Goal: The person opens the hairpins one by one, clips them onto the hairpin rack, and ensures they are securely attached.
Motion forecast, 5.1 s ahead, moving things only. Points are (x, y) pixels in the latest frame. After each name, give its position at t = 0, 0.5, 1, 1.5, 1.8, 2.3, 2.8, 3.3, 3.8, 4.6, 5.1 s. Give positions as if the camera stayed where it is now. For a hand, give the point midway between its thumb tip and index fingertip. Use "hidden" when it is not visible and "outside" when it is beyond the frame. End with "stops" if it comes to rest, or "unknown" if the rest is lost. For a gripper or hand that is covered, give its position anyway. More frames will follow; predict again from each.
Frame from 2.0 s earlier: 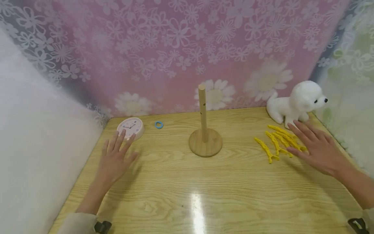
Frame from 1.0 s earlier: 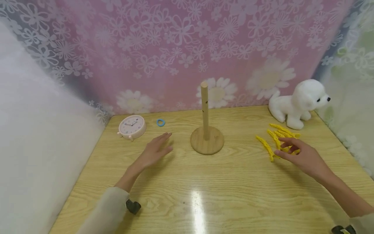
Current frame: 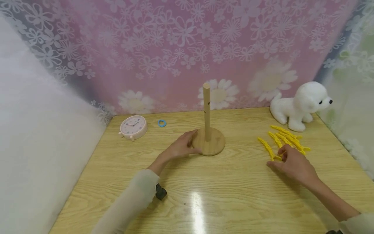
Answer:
yellow hairpin: (269, 149) (268, 149) (268, 150) (262, 142) (257, 134) (249, 134) (238, 134) (228, 132) (220, 132) (211, 134) (210, 135)
right hand: (275, 159) (274, 160) (279, 157) (274, 148) (270, 139) (262, 137) (251, 135) (241, 132) (232, 131) (223, 133) (222, 134)

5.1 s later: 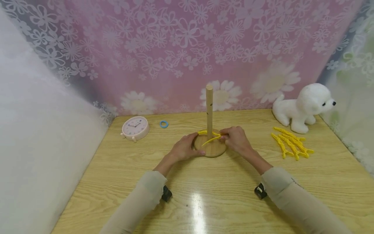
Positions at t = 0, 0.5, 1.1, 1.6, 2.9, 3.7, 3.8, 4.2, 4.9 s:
right hand: (224, 135) (225, 136) (224, 136) (223, 137) (234, 135) (264, 140) (268, 141) (282, 144) (284, 152)

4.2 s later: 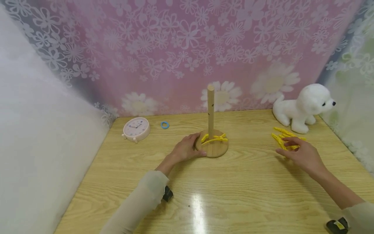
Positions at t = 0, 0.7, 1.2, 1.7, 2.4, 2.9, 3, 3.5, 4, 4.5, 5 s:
yellow hairpin: (279, 141) (279, 144) (276, 144) (273, 146) (269, 144) (258, 135) (255, 134) (241, 130) (230, 130) (222, 131) (215, 132)
right hand: (282, 144) (284, 152) (284, 152) (283, 153) (281, 147) (270, 138) (266, 137) (254, 132) (244, 128) (233, 130) (227, 131)

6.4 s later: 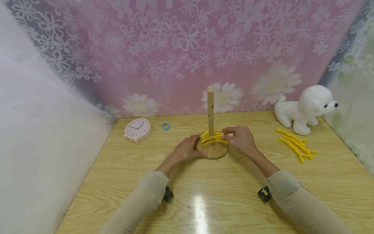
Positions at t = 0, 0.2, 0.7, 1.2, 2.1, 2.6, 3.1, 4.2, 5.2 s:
yellow hairpin: (295, 149) (295, 149) (295, 149) (295, 149) (295, 149) (295, 149) (295, 149) (289, 152) (270, 139)
right hand: (225, 134) (225, 135) (225, 134) (228, 134) (257, 137) (279, 142) (302, 147) (300, 159) (284, 142)

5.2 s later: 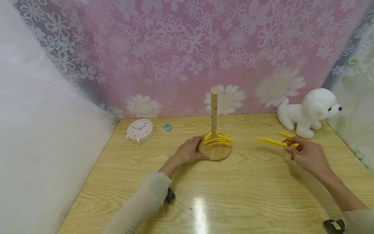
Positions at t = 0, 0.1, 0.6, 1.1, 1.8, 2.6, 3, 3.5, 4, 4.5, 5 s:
yellow hairpin: (274, 142) (270, 140) (254, 135) (241, 132) (228, 130) (219, 132) stops
right hand: (288, 145) (285, 143) (267, 136) (255, 132) (241, 129) (232, 131) stops

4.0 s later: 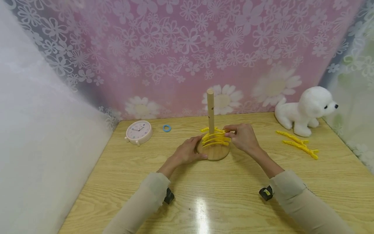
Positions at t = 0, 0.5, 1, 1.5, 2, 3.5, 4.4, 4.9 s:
yellow hairpin: (302, 148) (302, 148) (302, 148) (302, 148) (302, 148) (302, 148) (300, 146) (295, 141)
right hand: (228, 132) (227, 132) (227, 132) (235, 131) (248, 135) (316, 152) (317, 152) (309, 145)

